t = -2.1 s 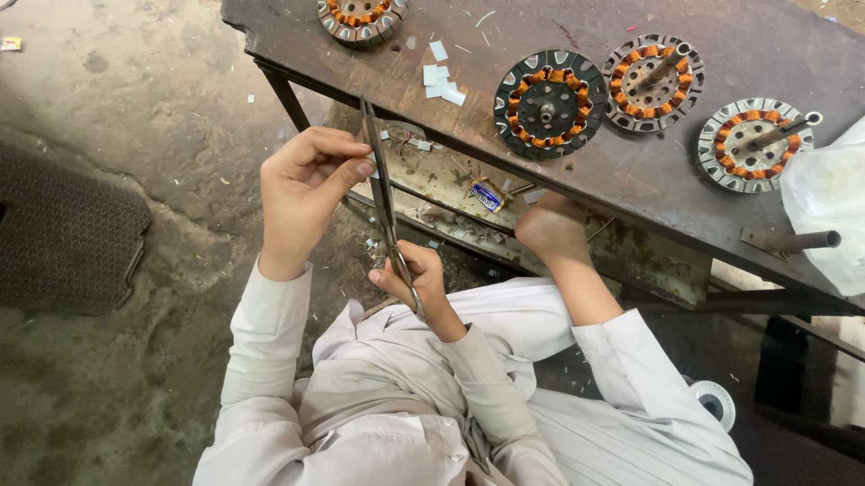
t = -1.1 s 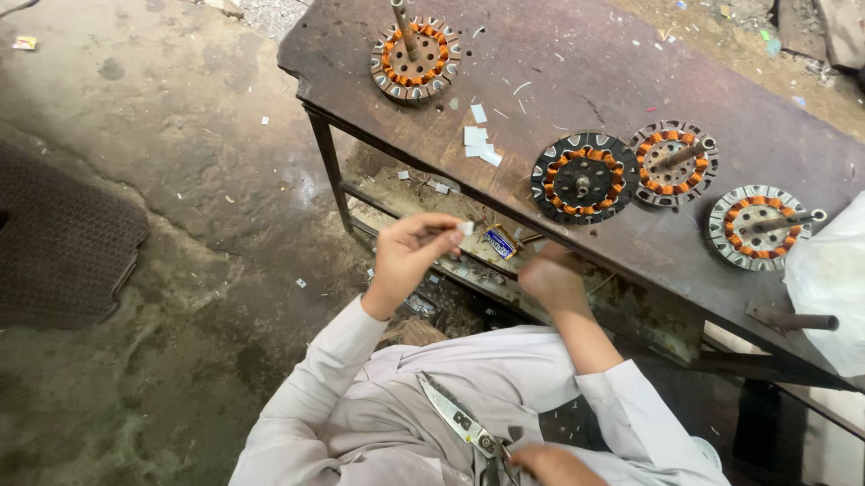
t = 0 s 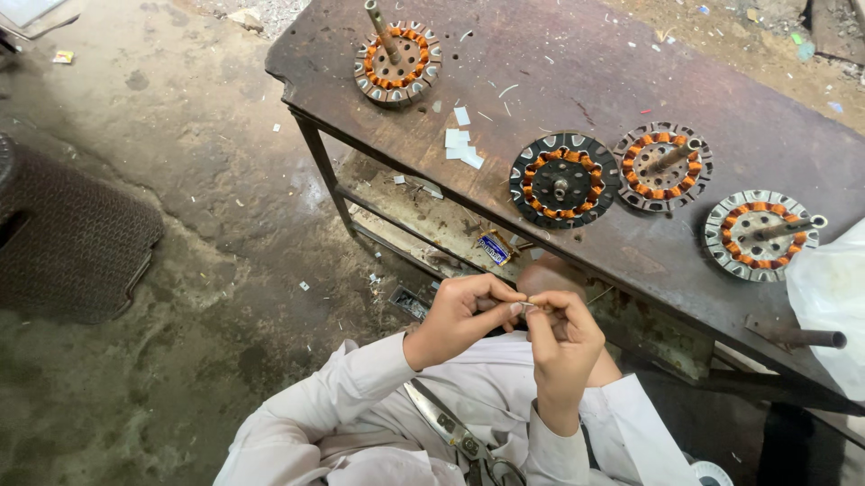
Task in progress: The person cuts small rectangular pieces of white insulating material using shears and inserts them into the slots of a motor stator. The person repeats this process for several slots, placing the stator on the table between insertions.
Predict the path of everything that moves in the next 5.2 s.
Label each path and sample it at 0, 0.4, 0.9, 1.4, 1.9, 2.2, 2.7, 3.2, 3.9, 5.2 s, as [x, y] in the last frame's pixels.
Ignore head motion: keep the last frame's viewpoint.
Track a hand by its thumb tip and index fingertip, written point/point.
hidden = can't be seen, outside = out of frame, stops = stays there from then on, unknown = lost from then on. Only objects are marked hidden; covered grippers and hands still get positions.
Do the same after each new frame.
large metal shears: [469, 444] [469, 444] [469, 444] [469, 444] [469, 444] [469, 444] [469, 444] [469, 444] [469, 444] [455, 435]
black stator with copper windings: [562, 181] [562, 181] [562, 181] [562, 181] [574, 205] [579, 221] [582, 222] [554, 212] [547, 231] [562, 180]
small white insulation piece: [526, 306] [524, 308] [494, 314] [561, 284] [594, 213] [595, 228] [581, 221] [568, 215] [567, 223] hidden
left hand: [514, 309]/[519, 303] [516, 312]/[509, 312] [491, 308]/[483, 300] [565, 139]/[567, 89] [563, 212]/[575, 181] [571, 227]/[582, 199] [576, 227]/[590, 201] [558, 223]/[565, 184] [551, 237]/[554, 207] [574, 172]/[581, 124]
right hand: [533, 304]/[536, 297] [529, 306]/[531, 304] [495, 324]/[503, 311] [562, 293]/[571, 289] [588, 220]/[597, 218] [598, 235]/[611, 229] [600, 232]/[618, 230] [571, 223]/[597, 202] [558, 237]/[584, 228] outside/[480, 453]

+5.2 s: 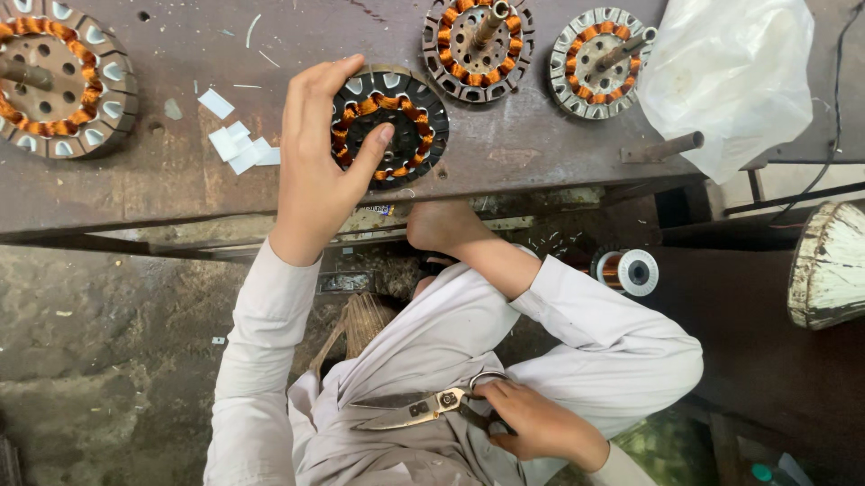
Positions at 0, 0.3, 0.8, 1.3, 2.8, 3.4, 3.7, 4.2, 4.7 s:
large metal shears: [447, 401] [444, 399] [321, 287] [304, 264] [307, 253] [310, 259] [314, 264] stops
small white insulation piece: [215, 103] [215, 103] [187, 125] [159, 147] [274, 225] [271, 228] [279, 232] [269, 242] [256, 238]
left hand: [387, 126]/[354, 68] [355, 132]/[312, 69] [229, 126]/[233, 124] [192, 182]/[170, 168] [279, 236]/[270, 222] [281, 236]/[270, 223] [281, 242]/[273, 230] [280, 259]/[263, 237] [259, 246]/[245, 239]
right hand: [496, 443]/[475, 397] [492, 420]/[476, 389] [320, 352]/[342, 327] [309, 312]/[324, 306] [297, 306]/[325, 288] [304, 300]/[332, 296] [298, 311]/[329, 294] [305, 302]/[336, 303] [307, 311]/[328, 311]

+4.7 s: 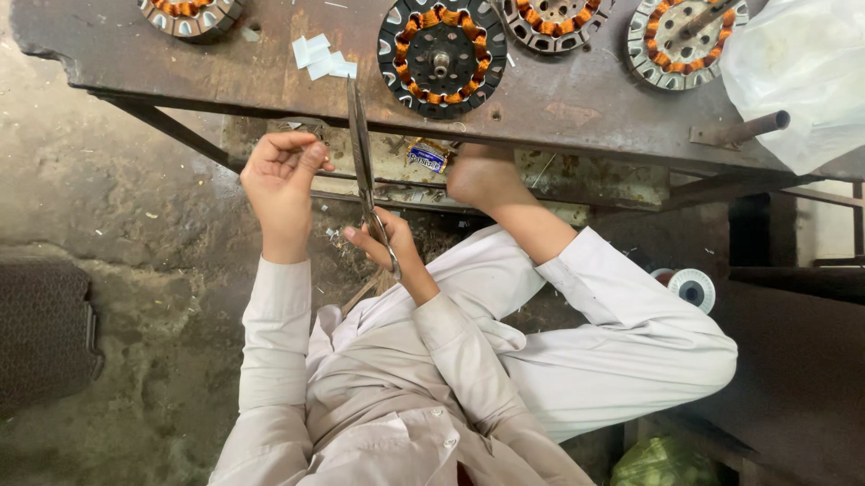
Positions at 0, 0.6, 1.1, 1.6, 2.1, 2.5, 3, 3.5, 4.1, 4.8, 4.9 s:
large metal shears: [366, 193] [339, 201] [346, 198] [325, 218] [330, 216] [347, 212] [345, 209] [344, 208] [338, 214] [345, 213] [345, 213]
small white insulation piece: [319, 146] [283, 139] [286, 138] [251, 138] [288, 149] [315, 150] [316, 152] [280, 141] [302, 148] [321, 151] [320, 151]
left hand: [320, 145]/[310, 136] [292, 141]/[283, 125] [282, 146]/[273, 131] [245, 141]/[236, 126] [278, 146]/[274, 134] [315, 152]/[300, 136] [317, 153]/[303, 136] [289, 155]/[255, 119] [301, 151]/[289, 134] [320, 156]/[309, 136] [321, 156]/[310, 136]
right hand: [347, 233]/[366, 239] [335, 249]/[358, 249] [338, 243]/[358, 247] [327, 266]/[346, 261] [328, 265]/[344, 261] [337, 254]/[346, 254] [336, 254]/[345, 258] [333, 252]/[345, 250] [329, 259]/[345, 257] [337, 257]/[349, 260] [339, 259]/[350, 262]

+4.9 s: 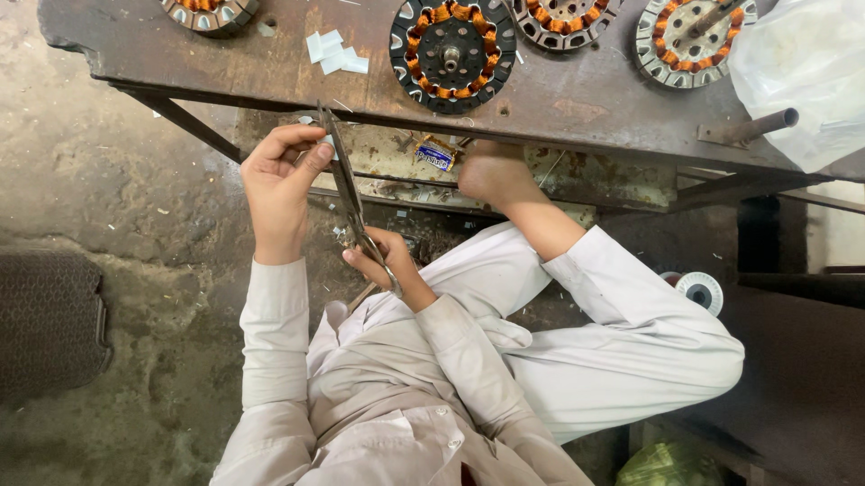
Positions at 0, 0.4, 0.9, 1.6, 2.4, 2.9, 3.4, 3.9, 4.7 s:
large metal shears: [351, 209] [353, 212] [441, 373] [436, 368] stops
black stator with copper windings: [453, 51] [453, 51] [453, 51] [453, 51] [453, 51] [453, 51] [453, 51] [428, 80] [435, 89]
small white insulation piece: [328, 146] [305, 143] [364, 172] [437, 212] [443, 204] [421, 217] [474, 155] [454, 85] [467, 80]
left hand: [329, 151]/[319, 131] [299, 145]/[291, 130] [366, 188]/[358, 164] [426, 225]/[430, 213] [439, 210]/[427, 209] [416, 211]/[401, 202] [459, 5]/outside [436, 86]/[419, 49] [443, 98]/[430, 57]
right hand: [344, 255]/[355, 258] [352, 258]/[376, 267] [481, 423]/[469, 387] [453, 221]/[452, 203] [450, 210]/[451, 200] [420, 229]/[423, 210] [475, 167]/[484, 158] [458, 106]/[467, 97] [461, 88]/[478, 70]

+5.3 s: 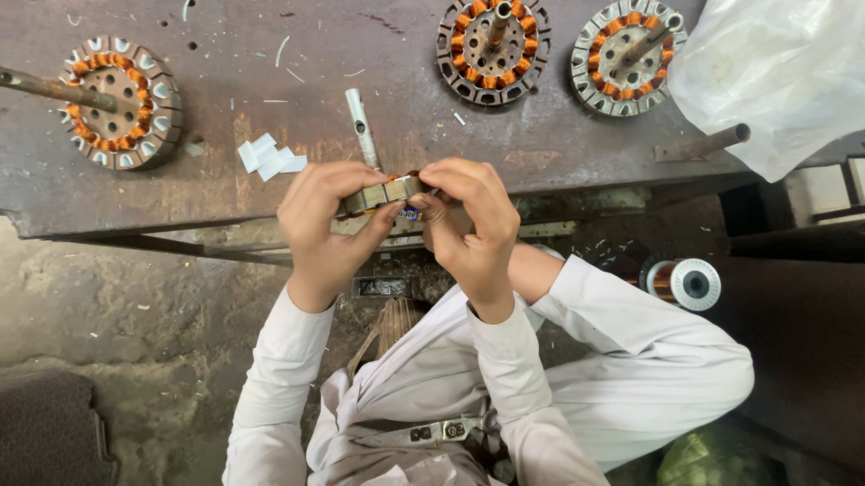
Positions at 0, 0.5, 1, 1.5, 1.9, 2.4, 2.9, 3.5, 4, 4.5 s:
large metal shears: [453, 431] [453, 431] [453, 431] [453, 431] [453, 431] [449, 426] [456, 428] [345, 247] [345, 243] [335, 252]
black stator with copper windings: [385, 196] [375, 177] [374, 158] [383, 137] [389, 125] [377, 124] [371, 115] stops
left hand: [401, 200]/[374, 177] [387, 183]/[371, 163] [364, 146]/[360, 134] [366, 169]/[353, 119] [369, 125]/[362, 105] [343, 99]/[346, 99] [333, 120]/[318, 117] [234, 166]/[216, 142] [231, 150]/[228, 131] [232, 142]/[213, 144]
right hand: [412, 190]/[427, 172] [414, 179]/[431, 160] [385, 152]/[400, 120] [373, 112]/[386, 86] [402, 144]/[432, 99] [479, 445]/[475, 426] [513, 474]/[501, 436] [348, 291]/[370, 293] [346, 289]/[349, 281] [337, 295]/[339, 287]

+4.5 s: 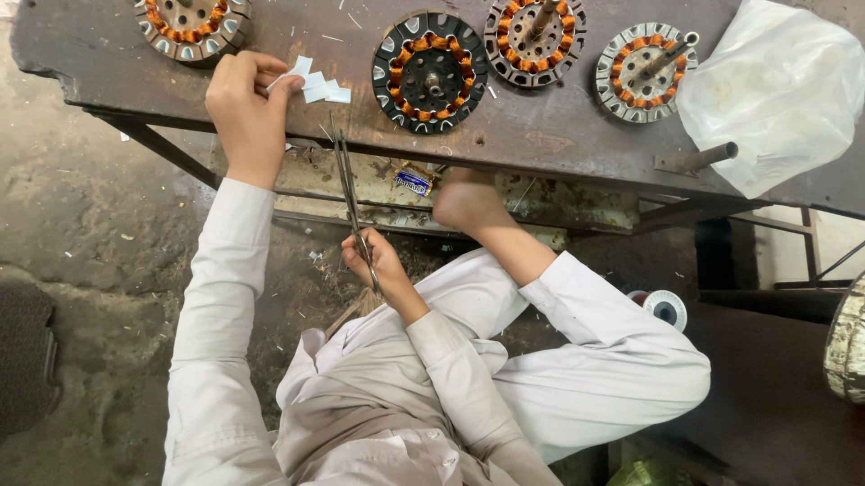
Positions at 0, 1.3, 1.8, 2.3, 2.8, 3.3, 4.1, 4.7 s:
large metal shears: [351, 213] [351, 214] [350, 211] [352, 207] [356, 208] [352, 228] [340, 233] [335, 241]
small white insulation piece: [280, 84] [337, 183] [337, 177] [335, 187] [305, 191] [312, 177] [322, 181] [318, 191]
left hand: [296, 75]/[279, 70] [337, 186]/[332, 173] [341, 183]/[335, 169] [338, 189]/[331, 175] [321, 192]/[307, 182] [299, 187]/[293, 176] [323, 187]/[314, 173] [315, 191]/[308, 177]
right hand: [344, 253]/[346, 248] [336, 256]/[356, 242] [335, 257]/[355, 240] [346, 245]/[361, 249] [340, 245]/[356, 248] [341, 258]/[344, 258] [331, 276]/[343, 273] [323, 273]/[324, 265]

